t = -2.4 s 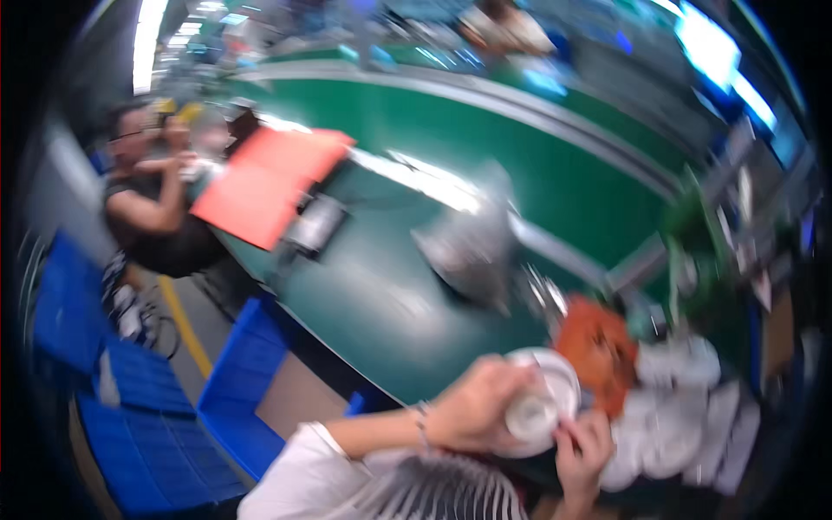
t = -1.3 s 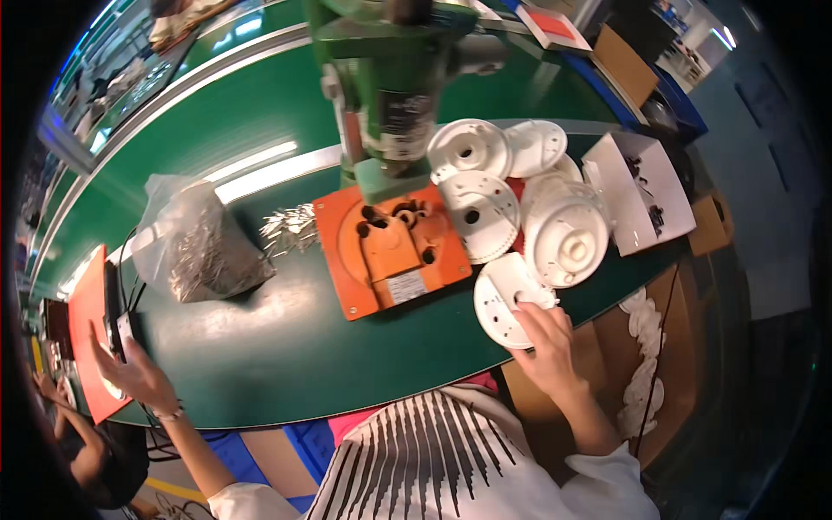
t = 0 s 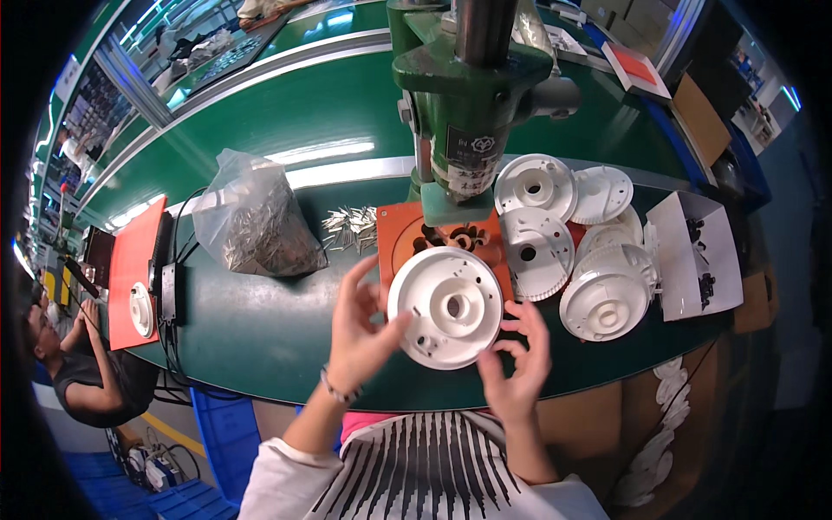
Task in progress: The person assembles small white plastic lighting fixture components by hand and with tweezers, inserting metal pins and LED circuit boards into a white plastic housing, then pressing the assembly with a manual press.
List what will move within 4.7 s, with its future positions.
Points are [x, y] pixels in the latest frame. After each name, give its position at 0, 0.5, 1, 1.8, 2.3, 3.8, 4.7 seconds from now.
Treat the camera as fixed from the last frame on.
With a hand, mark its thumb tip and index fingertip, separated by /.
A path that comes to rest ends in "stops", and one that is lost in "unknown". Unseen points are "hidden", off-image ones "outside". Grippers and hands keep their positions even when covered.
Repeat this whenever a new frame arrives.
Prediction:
white round plastic housing: [445, 308] [463, 341] [433, 265] stops
left hand: [407, 314]/[372, 255] [389, 340]/[381, 303] [378, 256]/[376, 234] [402, 252]/[388, 220] [398, 256]/[390, 225] [407, 373]/[420, 365] [336, 249]/[329, 244]
right hand: [475, 348]/[525, 302] [495, 303]/[478, 294] [458, 311]/[472, 280] [483, 286]/[486, 260] [486, 306]/[506, 262] [412, 377]/[410, 359] [491, 233]/[491, 228]

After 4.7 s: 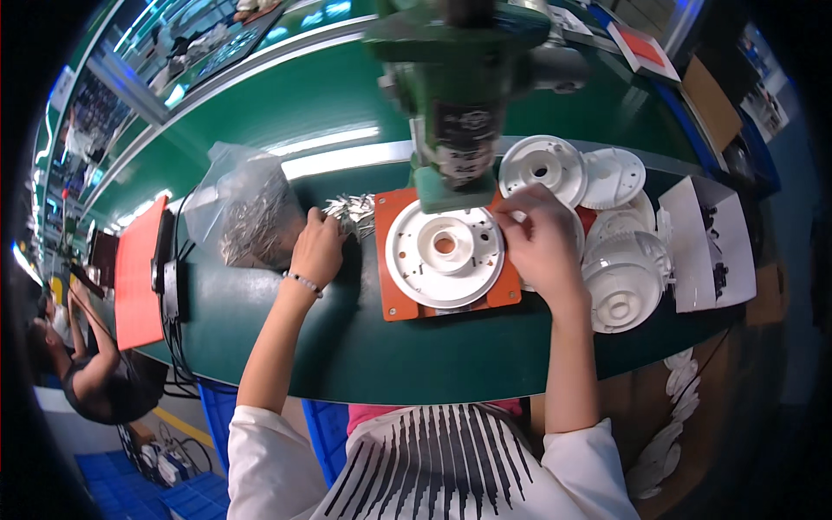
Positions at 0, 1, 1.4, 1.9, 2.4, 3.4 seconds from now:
small metal pin: hidden [350, 266] [354, 269] [359, 264] [423, 310] hidden
left hand: [341, 236]/[334, 231] [337, 267]/[337, 265] [347, 276]/[347, 271] [352, 277]/[352, 271] [409, 311]/[411, 303] [413, 234]/[425, 214]
right hand: [502, 219]/[503, 214] [461, 217]/[470, 211] [468, 225]/[475, 221] [477, 240]/[477, 237] [434, 321]/[437, 304] [448, 298]/[452, 270]

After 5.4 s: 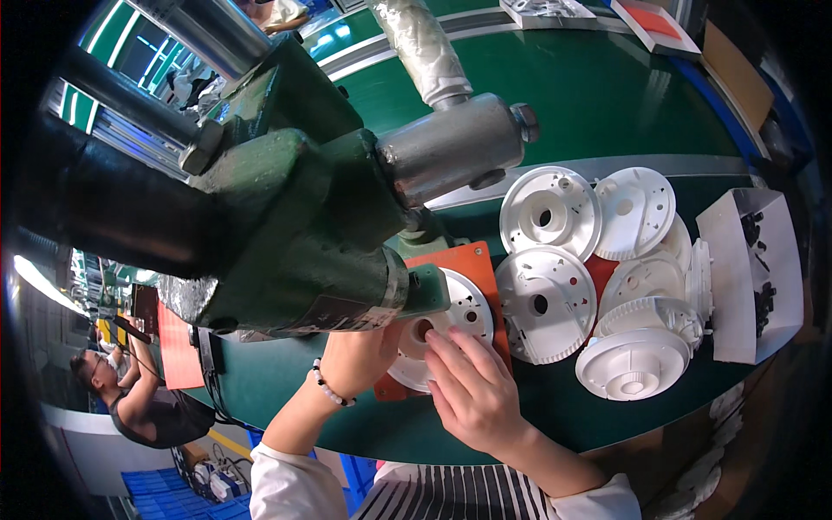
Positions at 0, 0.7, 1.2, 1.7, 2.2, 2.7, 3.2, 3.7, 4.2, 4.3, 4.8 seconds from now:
white round plastic housing: [433, 330] [432, 331] [403, 325] [422, 316] [421, 320] [439, 328] stops
small black plastic component: hidden hidden hidden hidden [756, 279] [564, 395] [489, 304] [491, 300] [503, 298] [505, 293] [491, 305]
left hand: [402, 317]/[409, 294] [401, 328]/[415, 307] [377, 346]/[357, 289] [411, 344]/[394, 281] [405, 343]/[397, 286] [433, 347]/[417, 288] [443, 352]/[417, 280] [445, 350]/[414, 277] stops
right hand: [437, 378]/[434, 357] [434, 378]/[433, 355] [668, 420]/[679, 412] [738, 284]/[743, 280] [745, 298]/[752, 271] [562, 405]/[559, 377] [496, 309]/[487, 295] [490, 311]/[502, 293] [491, 306]/[501, 283] [492, 300]/[503, 285] [495, 320]/[481, 295]

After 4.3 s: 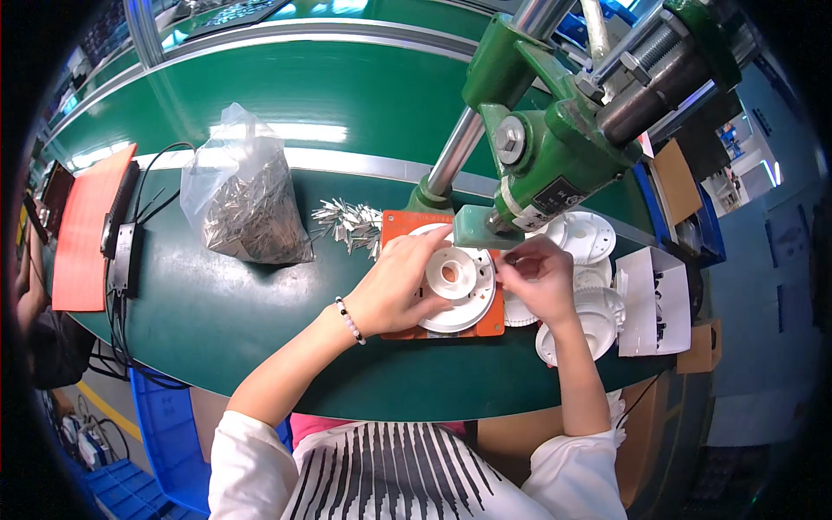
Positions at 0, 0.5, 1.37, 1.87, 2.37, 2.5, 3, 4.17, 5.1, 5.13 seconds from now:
white round plastic housing: [447, 278] [448, 280] [459, 280] [454, 281] [447, 281] [449, 275] [441, 303] hidden [91, 289] [91, 289]
white round plastic housing: [581, 331] [581, 331] [581, 331] [581, 331] [581, 331] [581, 331] [581, 331] [576, 332] [467, 310] [467, 310]
small black plastic component: [504, 263] [484, 272] [489, 270] [489, 270] [489, 270] [489, 270] [483, 286] hidden hidden hidden
press lever with red knob: [595, 29] [595, 29] [649, 33] [584, 277] [615, 296] [736, 209] [603, 34] hidden hidden hidden
left hand: [447, 303]/[449, 225] [447, 303]/[450, 226] [448, 305]/[442, 237] [448, 301]/[439, 231] [442, 297]/[434, 215] [434, 293]/[428, 216] [419, 329]/[407, 228] unknown
right hand: [493, 266]/[501, 257] [483, 285]/[477, 262] outside [543, 349]/[571, 313] [658, 366]/[643, 295] [797, 271]/[763, 161] [708, 200]/[694, 167] [600, 335]/[609, 334] [501, 321]/[515, 289] [506, 311]/[517, 281]

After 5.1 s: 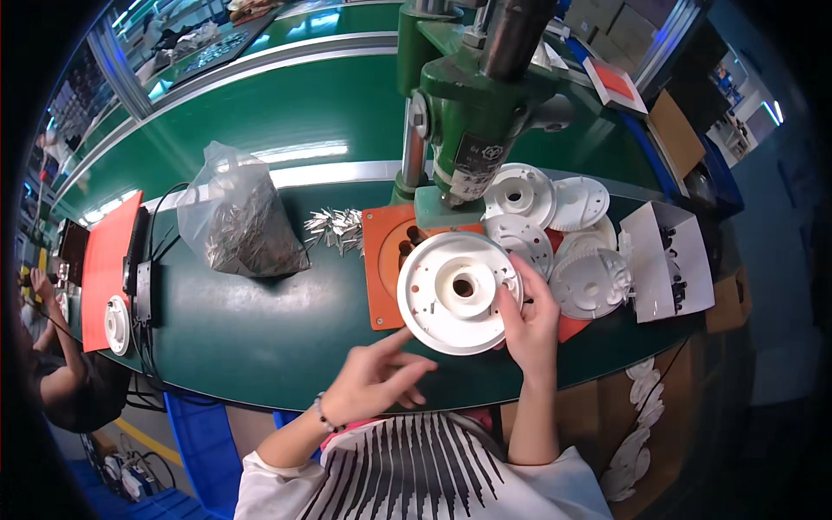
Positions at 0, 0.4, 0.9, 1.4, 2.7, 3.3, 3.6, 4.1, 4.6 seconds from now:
white round plastic housing: [459, 294] [433, 277] [430, 269] [435, 270] [436, 269] [433, 267] stops
left hand: [422, 370]/[418, 326] [435, 301]/[406, 236] [441, 298]/[432, 229] [437, 297]/[434, 231] [442, 289]/[408, 200] [431, 288]/[429, 199] [427, 294]/[423, 211] [331, 242]/[327, 222] [315, 232]/[312, 236]
right hand: [499, 290]/[509, 258] [470, 270]/[477, 236] [477, 260]/[473, 238] [487, 268]/[479, 239] [494, 263]/[485, 244] [479, 289]/[477, 260] [480, 288]/[481, 251] [506, 335]/[528, 295] [514, 356]/[510, 341]

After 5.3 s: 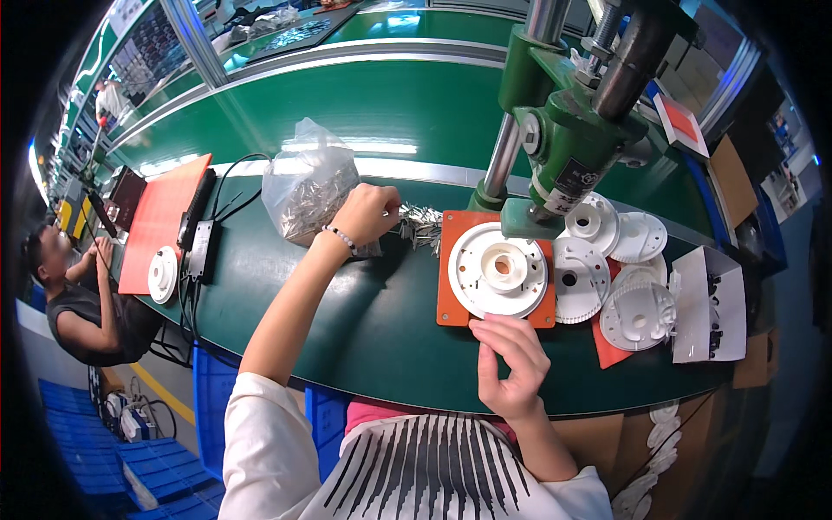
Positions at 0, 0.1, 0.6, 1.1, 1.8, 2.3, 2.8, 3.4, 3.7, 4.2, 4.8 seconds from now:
small metal pin: hidden [396, 210] [441, 270] [505, 300] [505, 298] hidden hidden hidden hidden hidden hidden
small metal pin: hidden hidden [436, 270] [455, 257] [477, 243] hidden hidden hidden hidden hidden [512, 325]
left hand: [392, 210]/[391, 203] [397, 210]/[398, 202] [437, 277]/[437, 269] [444, 308]/[456, 292] [469, 244]/[470, 237] [480, 257]/[488, 243] [467, 259]/[475, 248] [473, 255]/[486, 244] [469, 255]/[476, 241] [471, 257]/[485, 247] [501, 334]/[504, 320]
right hand: [487, 341]/[481, 329] [481, 332]/[474, 320] [445, 266]/[445, 253] [517, 294]/[511, 288] [511, 297]/[518, 291] [490, 313]/[508, 308] [484, 315]/[498, 310] [482, 316]/[501, 316] [484, 316]/[500, 317] [486, 316]/[502, 317] [517, 333]/[532, 323]

